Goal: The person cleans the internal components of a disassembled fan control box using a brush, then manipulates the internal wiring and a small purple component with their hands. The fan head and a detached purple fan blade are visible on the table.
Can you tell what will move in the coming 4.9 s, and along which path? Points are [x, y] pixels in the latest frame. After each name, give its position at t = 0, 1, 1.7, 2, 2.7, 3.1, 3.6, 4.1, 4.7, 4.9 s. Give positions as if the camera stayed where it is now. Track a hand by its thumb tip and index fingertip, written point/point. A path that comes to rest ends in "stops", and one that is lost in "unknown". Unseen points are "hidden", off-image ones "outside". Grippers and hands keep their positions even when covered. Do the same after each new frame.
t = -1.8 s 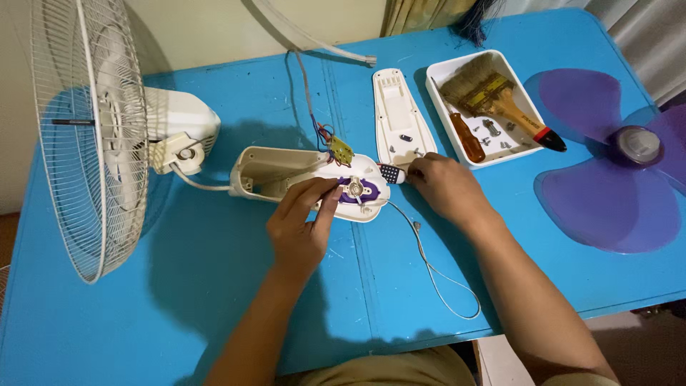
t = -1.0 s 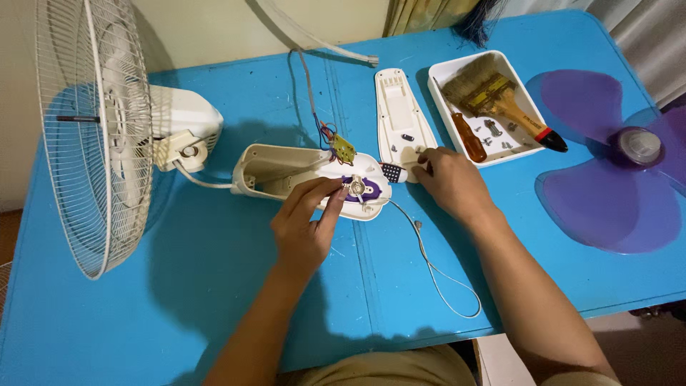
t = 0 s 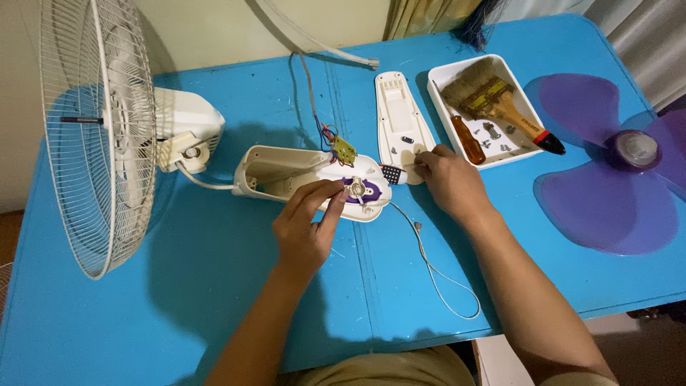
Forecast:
small white plastic piece: hidden hidden [397, 174] [393, 176] [374, 200] [369, 202] stops
left hand: [346, 193]/[337, 184] [344, 192]/[335, 184] [343, 194]/[335, 186] [343, 195]/[336, 188] [342, 196]/[336, 187] [354, 209]/[352, 196] [360, 209]/[355, 195] [357, 212]/[359, 198] stops
right hand: [420, 168]/[420, 161] [414, 166]/[416, 162] [406, 173]/[400, 173] [402, 173]/[397, 175] [383, 207]/[377, 195] [377, 207]/[370, 197] stops

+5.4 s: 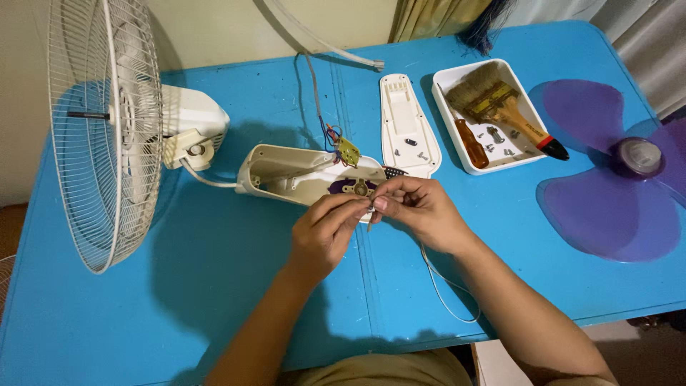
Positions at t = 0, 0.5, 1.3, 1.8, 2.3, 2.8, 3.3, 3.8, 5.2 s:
small white plastic piece: [371, 207] [370, 205] [370, 208] [367, 207] [366, 206] [368, 204] [369, 202] [370, 200] [382, 187]
left hand: [362, 213]/[364, 200] [364, 212]/[359, 195] [370, 215]/[363, 200] [369, 218]/[358, 198] [365, 214]/[359, 198] [366, 216]/[364, 199] [365, 214]/[362, 197] [366, 214]/[363, 192] [357, 203]/[356, 187]
right hand: [380, 204]/[373, 202] [380, 203]/[374, 200] [380, 201]/[373, 199] [384, 206]/[372, 196] [380, 214]/[372, 199] [374, 214]/[371, 199] [378, 206]/[371, 194] [382, 197]/[373, 191] [393, 187]/[386, 179]

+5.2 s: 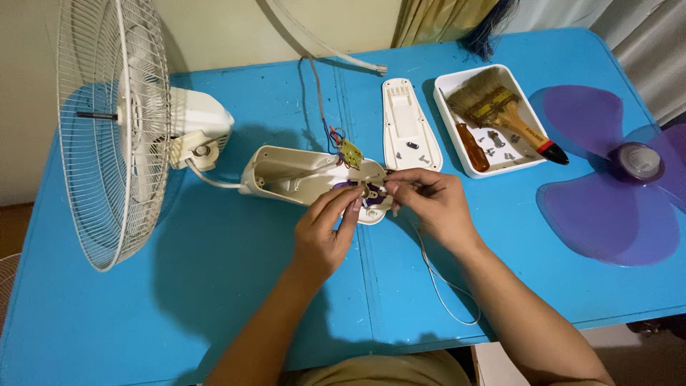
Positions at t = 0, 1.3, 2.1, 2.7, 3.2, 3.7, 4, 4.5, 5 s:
small white plastic piece: [384, 189] [373, 203] [371, 201] [371, 201] [378, 198] [371, 183] [365, 182] stops
left hand: [358, 204]/[358, 188] [361, 212]/[364, 195] [359, 210]/[360, 196] [359, 209]/[360, 195] [365, 209]/[361, 192] [355, 206]/[355, 197] [336, 195]/[334, 190] stops
right hand: [394, 188]/[388, 181] [385, 199]/[376, 194] [378, 212]/[373, 191] [377, 210]/[372, 193] [383, 209]/[381, 190] [375, 193]/[375, 176] [368, 190]/[368, 178] [364, 189]/[362, 174] [365, 190]/[361, 175]

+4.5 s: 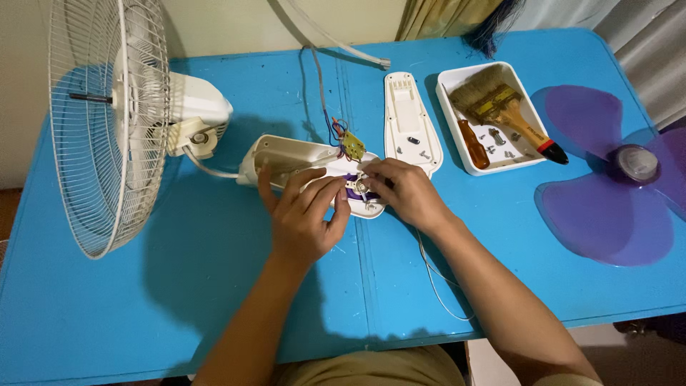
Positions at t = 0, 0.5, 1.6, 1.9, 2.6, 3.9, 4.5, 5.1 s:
left hand: [342, 190]/[339, 185] [344, 190]/[341, 186] [342, 188]/[339, 184] [342, 190]/[339, 185] [342, 190]/[340, 185] [345, 195]/[334, 204] stops

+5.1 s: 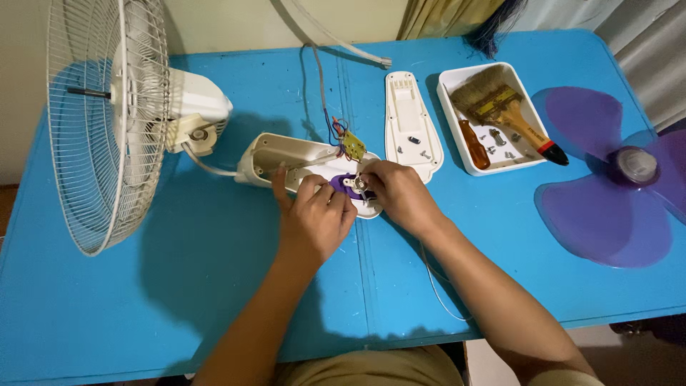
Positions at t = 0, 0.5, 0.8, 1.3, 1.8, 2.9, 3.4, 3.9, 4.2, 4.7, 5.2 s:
left hand: [346, 195]/[335, 205] [347, 197]/[335, 205] [346, 196]/[335, 203] [346, 196]/[335, 204] [363, 206]/[350, 187] [367, 210]/[354, 191] stops
right hand: [366, 179]/[365, 175] [369, 180]/[367, 176] [368, 179]/[365, 174] [369, 183]/[367, 179] [367, 183]/[365, 177] [369, 185]/[363, 175] [371, 191]/[365, 174] [371, 193]/[364, 173] [370, 189]/[365, 174] stops

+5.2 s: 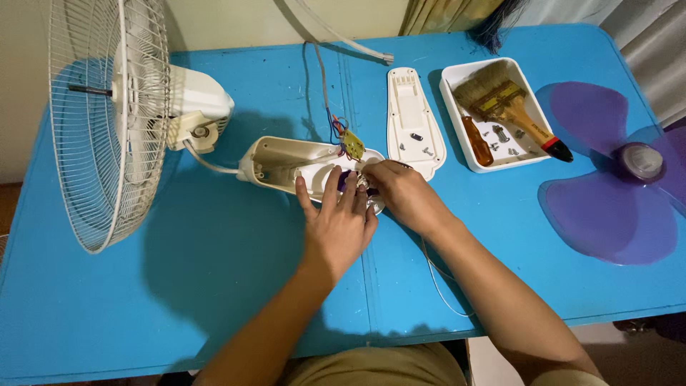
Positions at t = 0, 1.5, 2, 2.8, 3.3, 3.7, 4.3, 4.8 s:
left hand: [370, 208]/[356, 191] [375, 200]/[364, 172] [371, 200]/[365, 179] stops
right hand: [375, 184]/[367, 170] [386, 185]/[383, 185] [385, 186]/[380, 185] [384, 187]/[371, 186] [382, 189]/[374, 184] [381, 188]/[371, 185] [384, 184]/[373, 192] [380, 188]/[367, 194]

